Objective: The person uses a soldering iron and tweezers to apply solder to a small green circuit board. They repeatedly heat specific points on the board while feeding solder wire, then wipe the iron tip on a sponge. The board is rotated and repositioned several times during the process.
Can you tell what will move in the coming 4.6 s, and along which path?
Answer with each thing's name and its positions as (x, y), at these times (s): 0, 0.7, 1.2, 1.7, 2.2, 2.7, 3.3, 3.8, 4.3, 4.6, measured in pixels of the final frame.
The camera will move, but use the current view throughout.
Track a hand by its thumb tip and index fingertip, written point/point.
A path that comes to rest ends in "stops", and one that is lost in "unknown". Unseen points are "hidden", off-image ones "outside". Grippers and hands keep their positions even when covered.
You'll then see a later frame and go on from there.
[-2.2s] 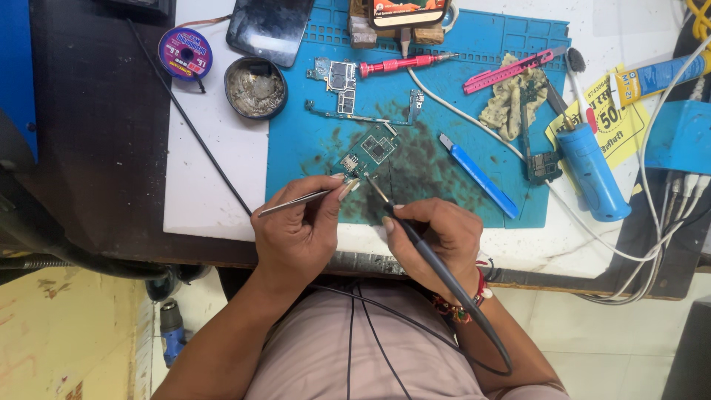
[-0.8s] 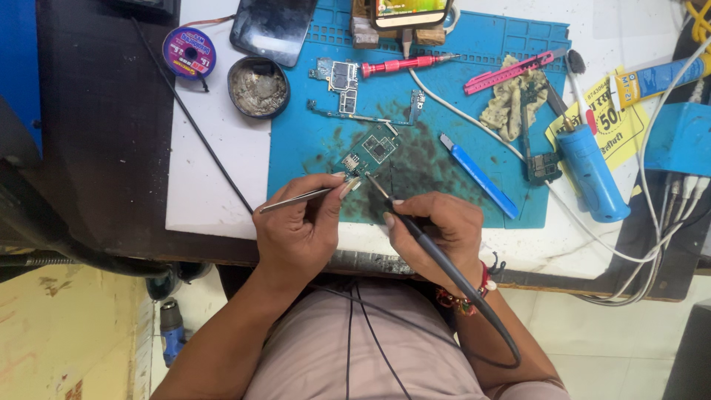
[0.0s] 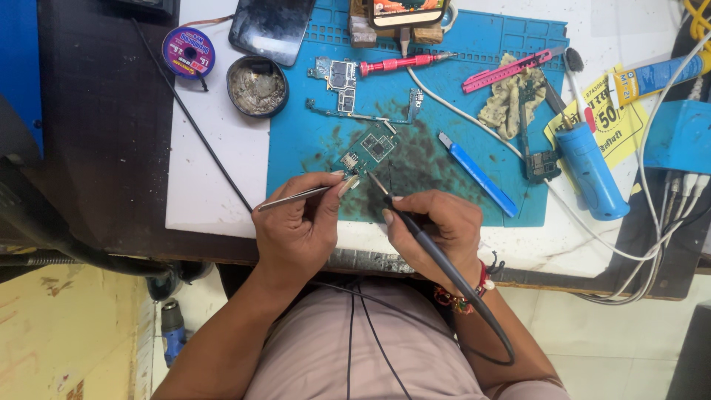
metal tweezers: (301, 196) (301, 196) (300, 196) (300, 196) (300, 197) (299, 197) (299, 199) (319, 132) (343, 127) (343, 127)
purple spool of desoldering wick: (189, 53) (189, 53) (189, 53) (189, 53) (189, 53) (189, 53) (189, 53) (189, 53) (211, 59) (188, 48)
left hand: (341, 186)/(335, 174) (343, 186)/(336, 173) (343, 186)/(336, 173) (342, 187)/(336, 175) (342, 186)/(336, 174) (341, 186)/(335, 174) (342, 188)/(335, 176) (321, 161)/(313, 129) (221, 90)/(198, 41) (192, 70)/(180, 36)

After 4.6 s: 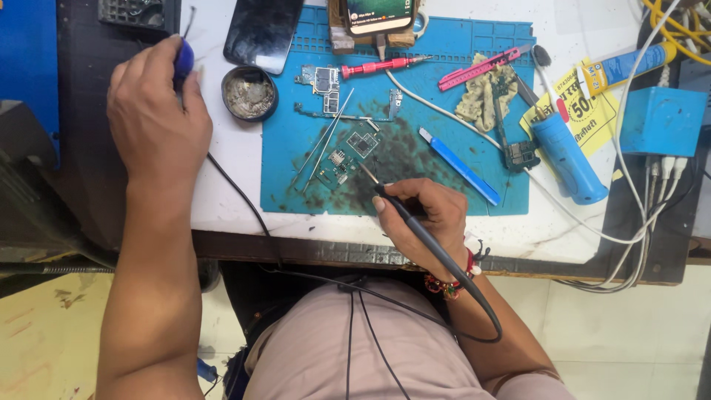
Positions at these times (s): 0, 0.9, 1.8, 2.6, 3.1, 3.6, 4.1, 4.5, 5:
dark-handled soldering iron: (416, 228) (421, 224) (402, 229) (400, 228) (396, 227) (394, 228) (388, 232) stops
purple spool of desoldering wick: (183, 60) (317, 191) (316, 190) (317, 192) (319, 194) stops
left hand: (187, 79)/(175, 49) (321, 194)/(318, 163) (321, 195)/(318, 162) (321, 197)/(318, 164) (324, 199)/(320, 167) (329, 198)/(323, 175) (334, 200)/(326, 184) stops
right hand: (381, 198)/(391, 190) (389, 194)/(403, 188) (370, 204)/(382, 195) (368, 203)/(379, 194) (367, 204)/(379, 197) (366, 205)/(378, 196) (364, 207)/(371, 199) stops

